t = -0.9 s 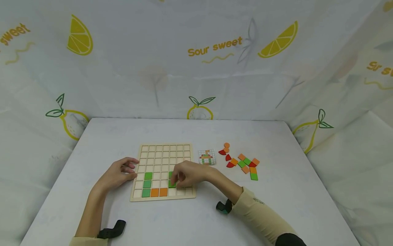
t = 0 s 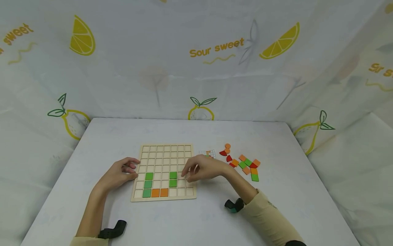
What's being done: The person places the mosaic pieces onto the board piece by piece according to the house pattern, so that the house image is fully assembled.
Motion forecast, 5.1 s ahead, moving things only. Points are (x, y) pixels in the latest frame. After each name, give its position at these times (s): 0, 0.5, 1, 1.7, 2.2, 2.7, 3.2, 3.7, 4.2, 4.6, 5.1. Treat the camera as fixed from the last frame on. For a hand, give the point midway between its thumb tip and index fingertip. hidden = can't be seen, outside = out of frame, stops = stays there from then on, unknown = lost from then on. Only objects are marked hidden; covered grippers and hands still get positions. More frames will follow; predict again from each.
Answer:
green square tile: (248, 162) (248, 162) (248, 162) (248, 162) (248, 162) (247, 161) (248, 159) (245, 154) (237, 153) (226, 152) (207, 156)
right hand: (190, 180) (212, 168) (233, 162) (252, 161) (252, 163) (251, 162) (252, 161) (250, 157) (242, 155) (231, 154) (211, 159)

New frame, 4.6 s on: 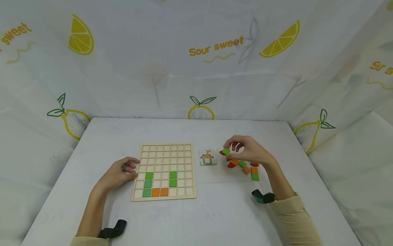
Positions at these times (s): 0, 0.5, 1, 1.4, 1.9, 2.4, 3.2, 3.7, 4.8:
green square tile: (226, 151) (207, 156) (191, 164) (180, 172) (174, 183) (172, 187) (173, 191) stops
right hand: (231, 154) (211, 158) (195, 167) (184, 176) (179, 187) (176, 191) (180, 190) (182, 192) (204, 159)

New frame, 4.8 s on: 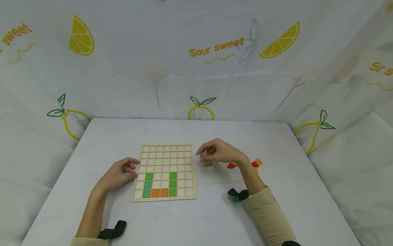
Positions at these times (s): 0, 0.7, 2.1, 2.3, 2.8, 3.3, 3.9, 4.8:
light orange square tile: (242, 157) (242, 157) (242, 157) (243, 157) (243, 157) (243, 157) (243, 156) (229, 145)
right hand: (204, 159) (229, 145) (247, 159) (247, 159) (248, 159) (248, 159) (248, 158) (234, 148)

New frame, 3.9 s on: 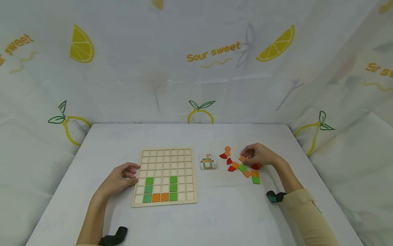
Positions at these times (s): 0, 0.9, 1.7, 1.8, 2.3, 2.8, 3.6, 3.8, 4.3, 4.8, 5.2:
light orange square tile: (243, 159) (228, 148) (197, 147) (192, 149) (170, 159) (156, 168) (150, 173) stops
right hand: (248, 161) (233, 151) (201, 150) (197, 151) (174, 161) (159, 171) (153, 174) (154, 174) (156, 173) (168, 163) (185, 156)

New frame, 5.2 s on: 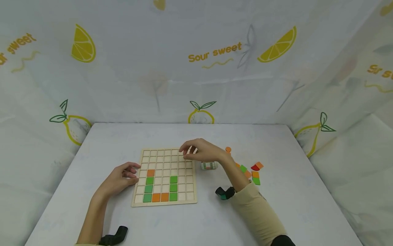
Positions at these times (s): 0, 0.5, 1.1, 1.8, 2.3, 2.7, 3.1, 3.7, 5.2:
bright orange square tile: (238, 165) (238, 165) (238, 165) (238, 165) (236, 165) (236, 166) (236, 166) (233, 161) (196, 154)
right hand: (186, 156) (212, 152) (235, 158) (240, 168) (240, 168) (241, 168) (241, 168) (238, 164) (201, 156)

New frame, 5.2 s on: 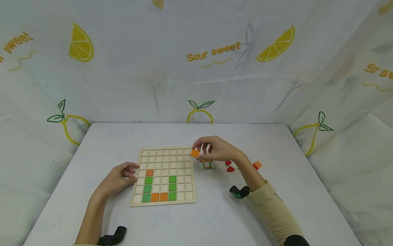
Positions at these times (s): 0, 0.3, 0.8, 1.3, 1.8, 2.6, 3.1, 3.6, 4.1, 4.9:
bright orange square tile: (195, 154) (185, 154) (170, 161) (159, 168) (158, 172) stops
right hand: (199, 156) (190, 157) (174, 164) (163, 171) (162, 173) (161, 173) (163, 172) (170, 165) (188, 153) (221, 148)

